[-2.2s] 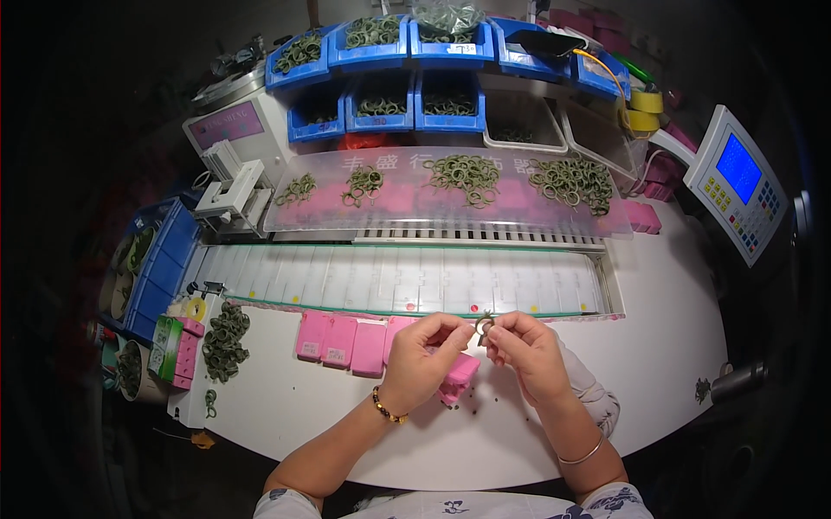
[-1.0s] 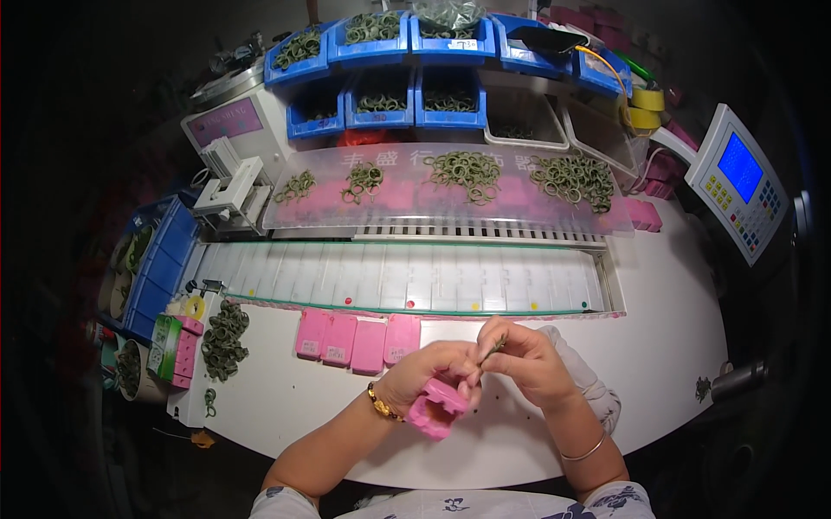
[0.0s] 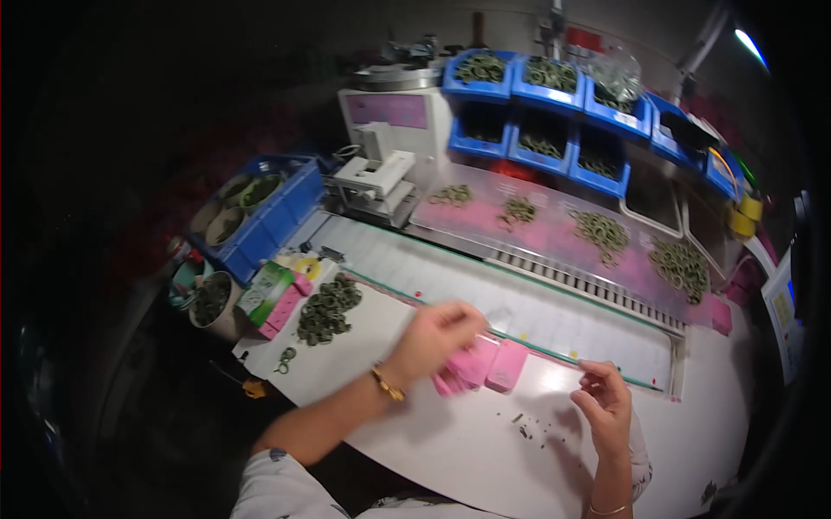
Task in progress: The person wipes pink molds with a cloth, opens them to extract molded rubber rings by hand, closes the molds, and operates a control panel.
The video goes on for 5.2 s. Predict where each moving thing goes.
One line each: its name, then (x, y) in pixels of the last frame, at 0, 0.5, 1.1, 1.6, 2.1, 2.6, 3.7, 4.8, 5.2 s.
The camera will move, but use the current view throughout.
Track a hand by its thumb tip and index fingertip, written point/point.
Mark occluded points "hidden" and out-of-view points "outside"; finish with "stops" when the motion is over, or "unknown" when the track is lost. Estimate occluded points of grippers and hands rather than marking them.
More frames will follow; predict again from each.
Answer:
pink rectangular mold: (453, 374) (203, 236) (545, 394) (602, 394) (567, 372) (575, 388) (570, 380) (568, 359) (596, 373)
bundled white cloth: (638, 461) (638, 461) (638, 461) (638, 461) (628, 434) (611, 412) (623, 399) (642, 436) (642, 436)
left hand: (474, 321)/(477, 327) (209, 211)/(209, 213) (559, 343)/(551, 360) (590, 359)/(591, 379) (556, 327)/(560, 351) (559, 344)/(568, 364) (547, 332)/(557, 355) (521, 322)/(558, 346) (567, 377)/(566, 359)
right hand: (572, 397)/(577, 371) (584, 396)/(586, 376) (540, 436)/(549, 411) (578, 419)/(574, 400) (605, 433)/(613, 393) (575, 416)/(572, 384) (586, 431)/(579, 397) (596, 405)/(604, 369) (572, 386)/(585, 368)

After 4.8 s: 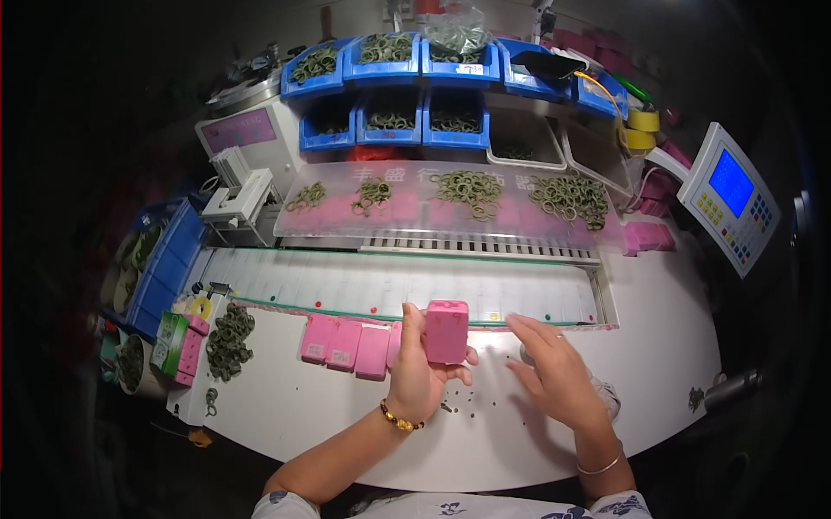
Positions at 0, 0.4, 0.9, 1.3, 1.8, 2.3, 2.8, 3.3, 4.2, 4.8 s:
pink rectangular mold: (447, 332) (476, 342) (476, 353) (421, 325) (356, 265) (310, 264) stops
pink rectangular mold: (395, 345) (395, 345) (395, 345) (401, 348) (407, 351) (472, 330) (478, 340) (477, 339) (469, 362) (447, 371)
left hand: (402, 304)/(454, 316) (467, 346)/(465, 327) (466, 358)/(462, 339) (432, 339)/(415, 315) (369, 273)/(351, 259) (457, 322)/(485, 314) (480, 375)/(485, 311) (478, 373)/(485, 310) (470, 336)/(468, 334) (451, 330)/(443, 346)
right hand: (520, 363)/(515, 325) (477, 354)/(485, 333) (482, 363)/(485, 341) (442, 335)/(449, 312) (417, 377)/(421, 312) (466, 368)/(493, 292) (463, 368)/(482, 324) (463, 369)/(480, 325) (467, 368)/(463, 328) (463, 364)/(466, 353)

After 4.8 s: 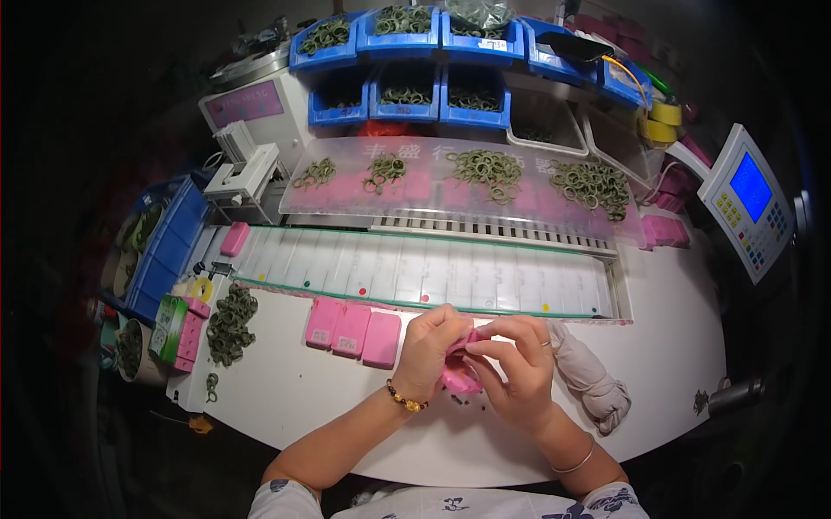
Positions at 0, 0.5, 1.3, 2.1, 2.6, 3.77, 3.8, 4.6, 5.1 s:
bundled white cloth: (590, 378) (590, 378) (590, 378) (590, 378) (590, 378) (590, 378) (590, 378) (564, 362) (585, 370)
pink rectangular mold: (462, 365) (465, 362) (475, 382) (472, 375) (469, 358) (429, 343) (433, 344) (481, 362) (441, 318)
green molded ring: hidden (463, 350) (497, 325) (488, 326) (488, 331) hidden hidden hidden hidden
left hand: (464, 318)/(455, 335) (459, 313)/(442, 315) (486, 333)/(500, 332) (484, 337)/(489, 332) (469, 333)/(482, 322) (440, 294)/(436, 309) (438, 296)/(435, 311) (466, 314)/(459, 315) (427, 278)/(436, 292)
right hand: (476, 355)/(480, 344) (476, 358)/(480, 355) (509, 348)/(512, 348) (496, 349)/(501, 344) (505, 337)/(507, 324) (573, 297)/(575, 268) (572, 323)/(575, 287) (538, 388)/(517, 358) (563, 372)/(550, 344)

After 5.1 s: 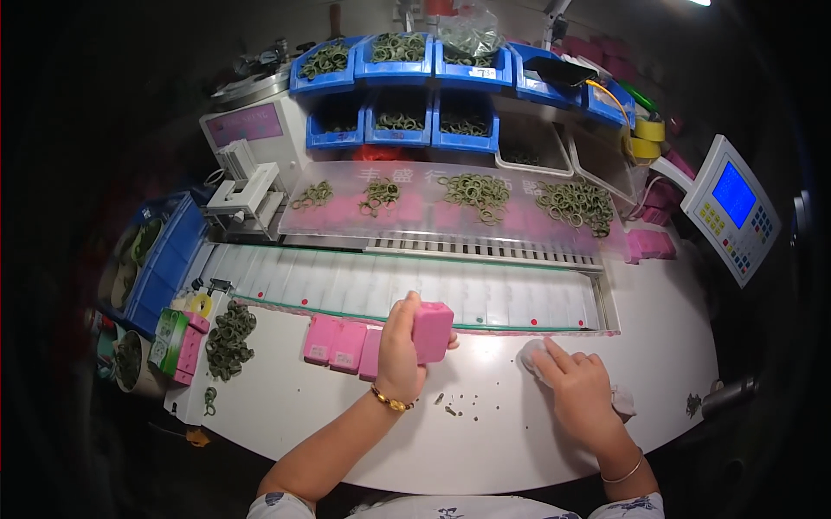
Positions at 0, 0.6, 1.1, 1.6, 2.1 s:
pink rectangular mold: (432, 332) (457, 339) (452, 369) (320, 275) (308, 266)
pink rectangular mold: (371, 354) (371, 354) (371, 354) (371, 354) (434, 336)
left hand: (418, 296)/(426, 309) (458, 342)/(451, 323) (442, 398)/(449, 354) (335, 293)/(316, 275) (396, 307)/(408, 296)
right hand: (551, 381)/(538, 356) (461, 375)/(476, 328) (472, 376)/(470, 353) (389, 385)/(397, 316) (428, 372)/(450, 299)

